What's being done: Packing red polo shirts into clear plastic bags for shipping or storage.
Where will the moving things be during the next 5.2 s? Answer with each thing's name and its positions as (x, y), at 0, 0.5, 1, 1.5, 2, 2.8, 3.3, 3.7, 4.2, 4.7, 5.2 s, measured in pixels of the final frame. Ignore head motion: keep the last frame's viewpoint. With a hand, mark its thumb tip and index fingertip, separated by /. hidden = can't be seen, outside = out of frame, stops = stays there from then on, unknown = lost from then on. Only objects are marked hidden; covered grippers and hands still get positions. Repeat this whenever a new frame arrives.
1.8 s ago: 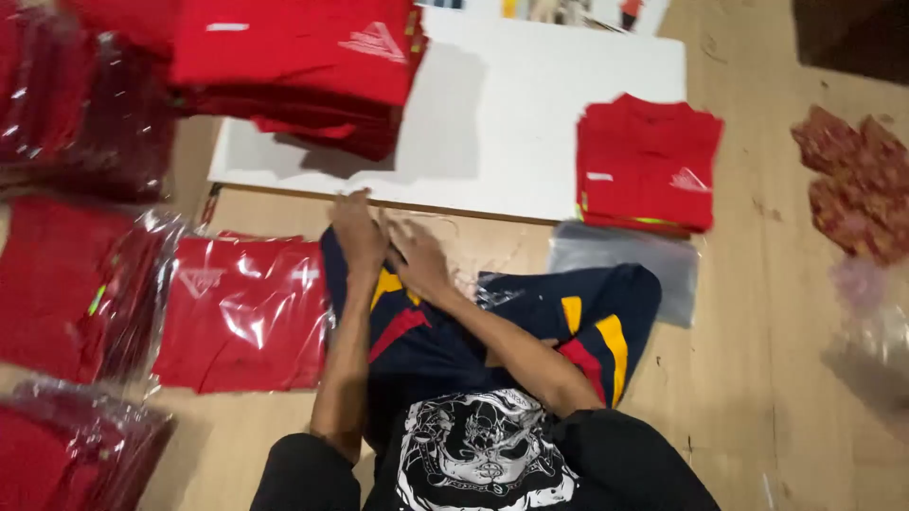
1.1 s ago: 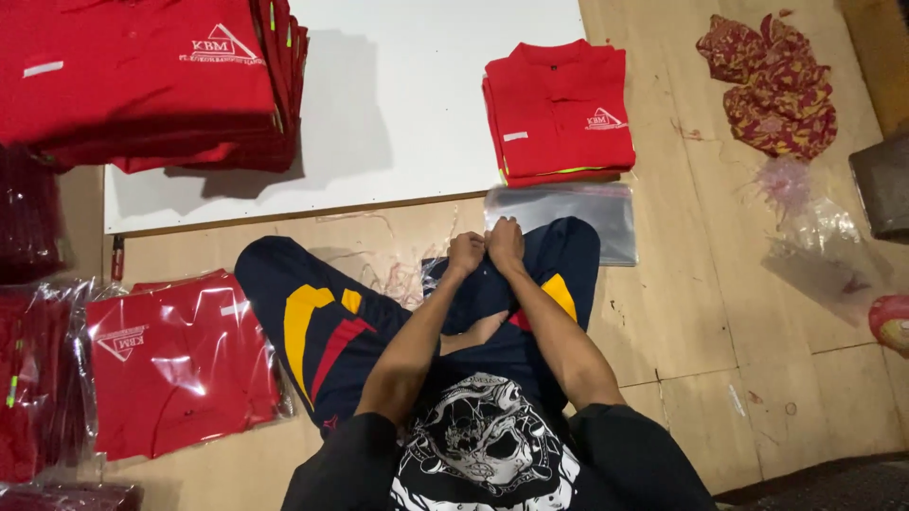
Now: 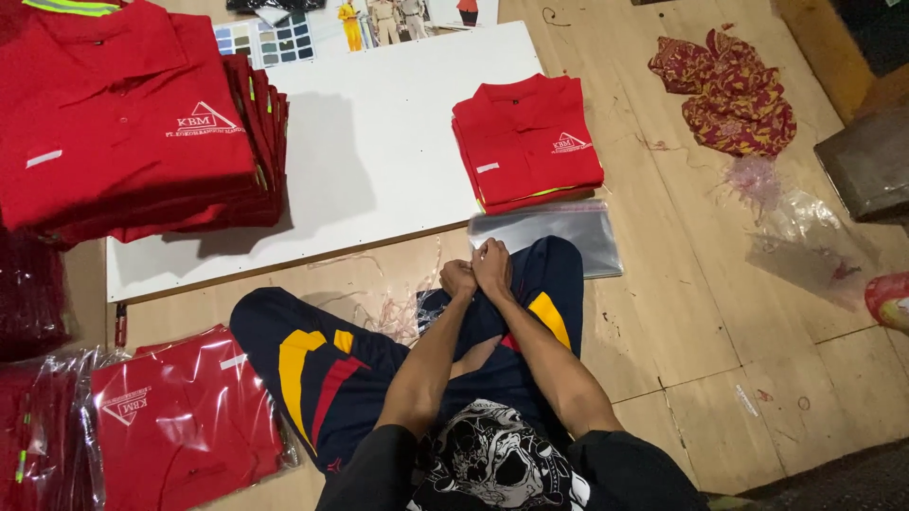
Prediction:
clear plastic bag: (547, 236) (551, 232) (548, 242) (551, 238) (519, 245) (458, 247) (433, 229) (366, 167) (381, 163) (387, 183) (383, 181)
stack of clear plastic bags: (550, 238) (550, 238) (550, 238) (550, 238) (526, 245) (482, 247) (485, 241) (481, 240) (495, 239) (535, 241) (535, 241)
left hand: (467, 268)/(470, 269) (471, 266)/(471, 269) (459, 261)/(460, 265) (471, 268)/(471, 273) (445, 281)/(432, 281) (393, 263)/(383, 250) (394, 213)/(389, 209) (315, 126)/(308, 125) (354, 183)/(319, 160) (364, 205)/(315, 177) (362, 198)/(337, 176)
right hand: (480, 251)/(483, 255) (481, 249)/(486, 252) (481, 254)/(485, 255) (483, 249)/(486, 251) (486, 247)/(486, 249) (472, 240)/(501, 231) (484, 229)/(510, 226) (473, 247)/(496, 227) (435, 267)/(438, 262) (457, 265)/(460, 268) (464, 264)/(467, 263)

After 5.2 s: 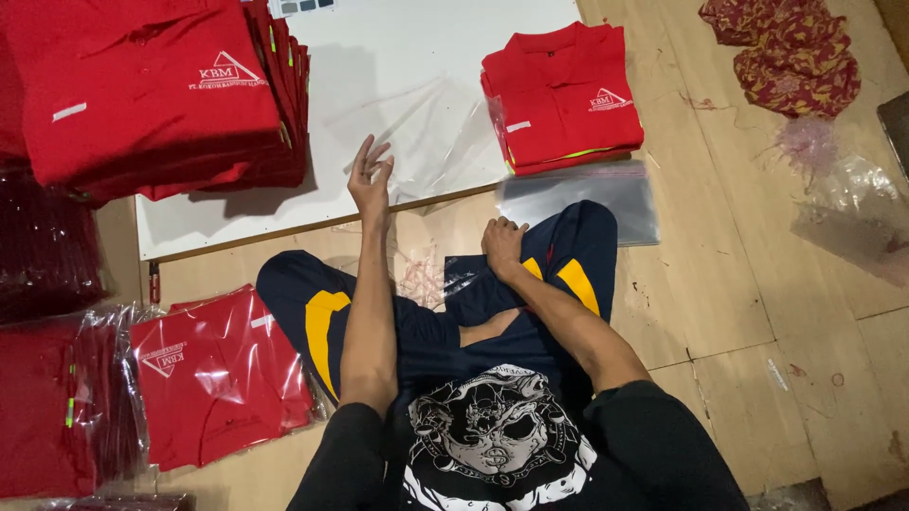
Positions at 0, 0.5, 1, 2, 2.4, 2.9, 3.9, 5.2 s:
clear plastic bag: (415, 139) (410, 111) (409, 119) (415, 145) (413, 150) (423, 148) (483, 197) (467, 222)
left hand: (392, 157)/(367, 134) (402, 152)/(400, 147) (405, 173)/(422, 179) (426, 232)/(432, 198) (414, 208)/(422, 189) (411, 171)/(416, 158) (478, 213)/(473, 185) (414, 181)/(395, 173)
right hand: (495, 229)/(498, 227) (483, 224)/(487, 226) (456, 234)/(465, 208) (440, 197)/(449, 199) (427, 210)/(450, 198) (461, 204)/(484, 202) (457, 187)/(454, 162) (447, 171)/(445, 145)

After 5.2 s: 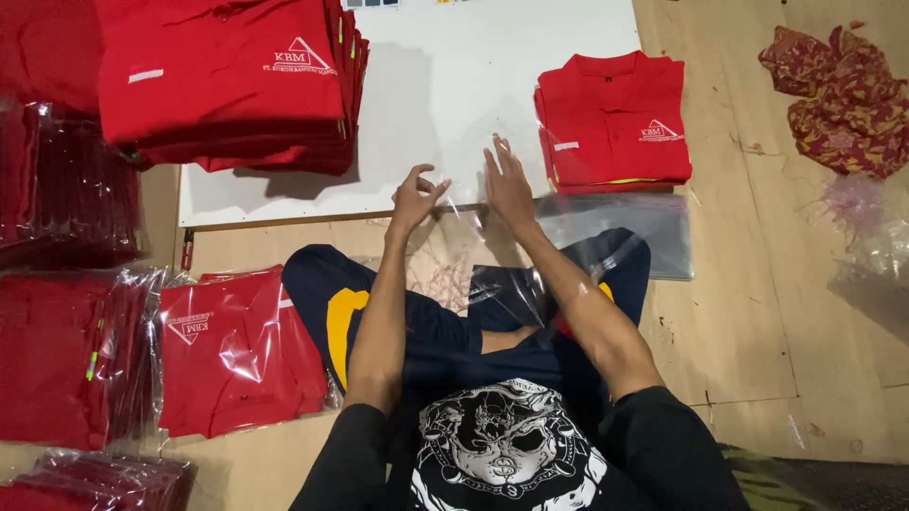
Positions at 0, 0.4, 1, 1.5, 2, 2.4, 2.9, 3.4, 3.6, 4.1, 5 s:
clear plastic bag: (497, 227) (501, 230) (516, 236) (517, 236) (519, 236) (522, 244) (520, 255) (508, 251) (517, 209) (470, 206) (486, 227)
left hand: (450, 182)/(431, 172) (446, 200)/(437, 181) (437, 205)/(430, 192) (434, 201)/(431, 194) (432, 188)/(435, 194) (433, 179)/(435, 190) (441, 181)/(441, 192) (411, 168)/(387, 174) (429, 191)/(416, 191) (397, 176)/(394, 169) (389, 171)/(387, 180)
right hand: (484, 175)/(485, 149) (490, 170)/(493, 141) (499, 176)/(501, 143) (486, 175)/(495, 147) (474, 198)/(482, 178) (466, 228)/(461, 194) (452, 245)/(433, 220) (442, 216)/(442, 178) (440, 193)/(442, 156) (447, 230)/(449, 199) (499, 276)/(488, 228)

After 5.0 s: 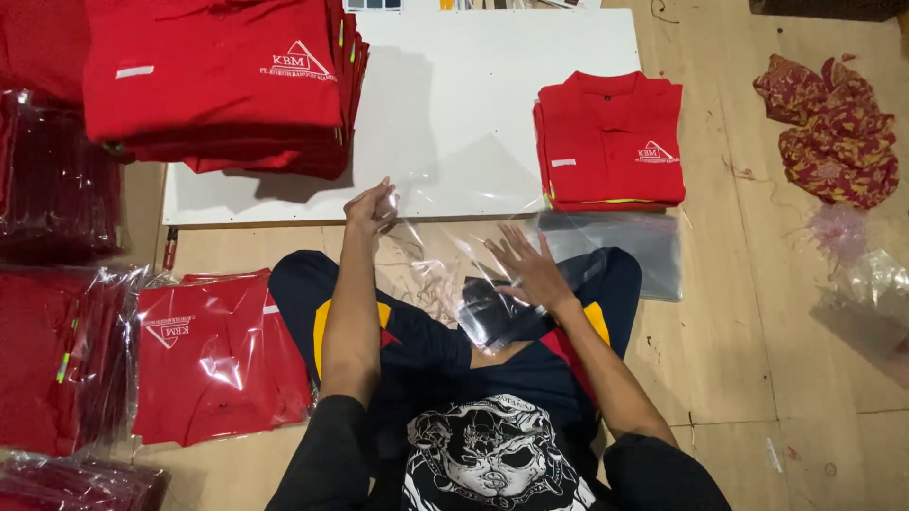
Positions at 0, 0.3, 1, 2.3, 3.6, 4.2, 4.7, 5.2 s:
clear plastic bag: (483, 241) (480, 239) (479, 245) (450, 166) (456, 142) stops
folded red polo shirt: (609, 138) (609, 138) (609, 138) (609, 138) (609, 138) (587, 158) (571, 179) (559, 174)
left hand: (387, 180)/(384, 189) (386, 195)/(371, 195) (400, 187)/(399, 188) (454, 192)/(462, 174) (552, 174)/(550, 201) (537, 199)/(523, 186) (526, 181)/(510, 178) (504, 176)/(498, 145)
right hand: (495, 292)/(485, 244) (503, 290)/(505, 225) (499, 300)/(491, 234) (461, 240)/(459, 214) (590, 186)/(593, 202) (633, 209)/(637, 222) (622, 198)/(632, 211) (599, 189)/(625, 178)

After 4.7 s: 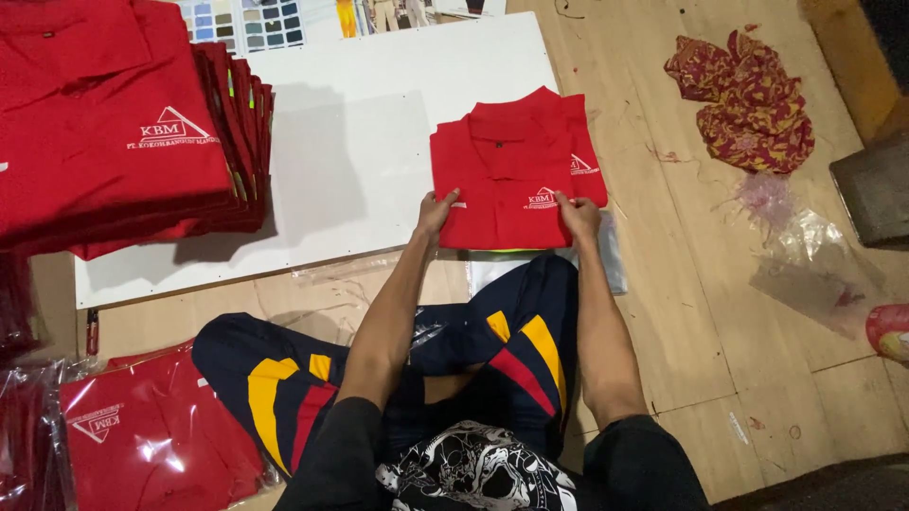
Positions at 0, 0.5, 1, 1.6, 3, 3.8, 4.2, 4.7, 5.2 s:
folded red polo shirt: (503, 182) (484, 183) (381, 223) (387, 205) (390, 197) (388, 192) (381, 181) stops
left hand: (461, 190)/(446, 188) (433, 190)/(422, 160) (336, 232)/(326, 225) (332, 213)/(329, 206) (315, 166)/(313, 159) (348, 239)/(336, 251) (351, 243)/(338, 238) (354, 243)/(338, 238) (347, 232)/(341, 233)
right hand: (556, 193)/(569, 203) (526, 191)/(551, 175) (443, 221)/(451, 202) (456, 194)/(459, 180) (450, 145)/(455, 137) (460, 211)/(472, 217) (448, 216)/(463, 213) (456, 215)/(467, 218) (451, 215)/(461, 221)

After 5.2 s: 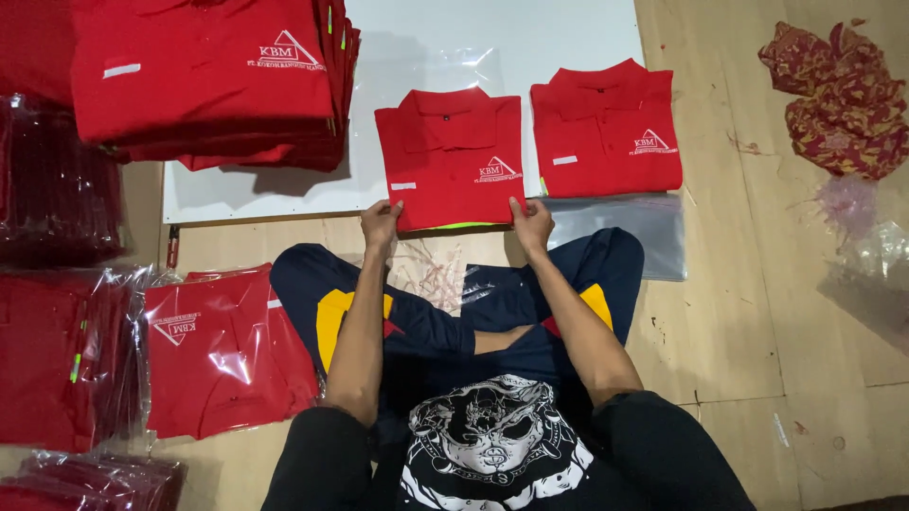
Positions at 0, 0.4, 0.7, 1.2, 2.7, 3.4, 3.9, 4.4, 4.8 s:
clear plastic bag: (430, 77) (430, 77) (430, 77) (430, 77) (430, 77) (430, 77) (430, 77) (428, 144) (437, 128)
folded red polo shirt: (450, 160) (451, 164) (451, 166) (456, 164) (466, 171) (484, 168) (491, 179) (513, 179) (491, 188)
left hand: (407, 205)/(401, 206) (408, 205)/(400, 202) (409, 205)/(398, 202) (409, 192)/(393, 189) (445, 188)/(431, 150) (480, 212)/(459, 157) (424, 234)/(439, 205) (430, 187)/(436, 173) (444, 176)/(446, 178)
right hand: (511, 200)/(519, 208) (512, 201)/(521, 204) (520, 198)/(519, 202) (519, 188)/(527, 186) (485, 166)/(480, 162) (472, 167)/(486, 172) (490, 182)/(498, 182) (516, 196)/(522, 191) (523, 212)/(515, 213)

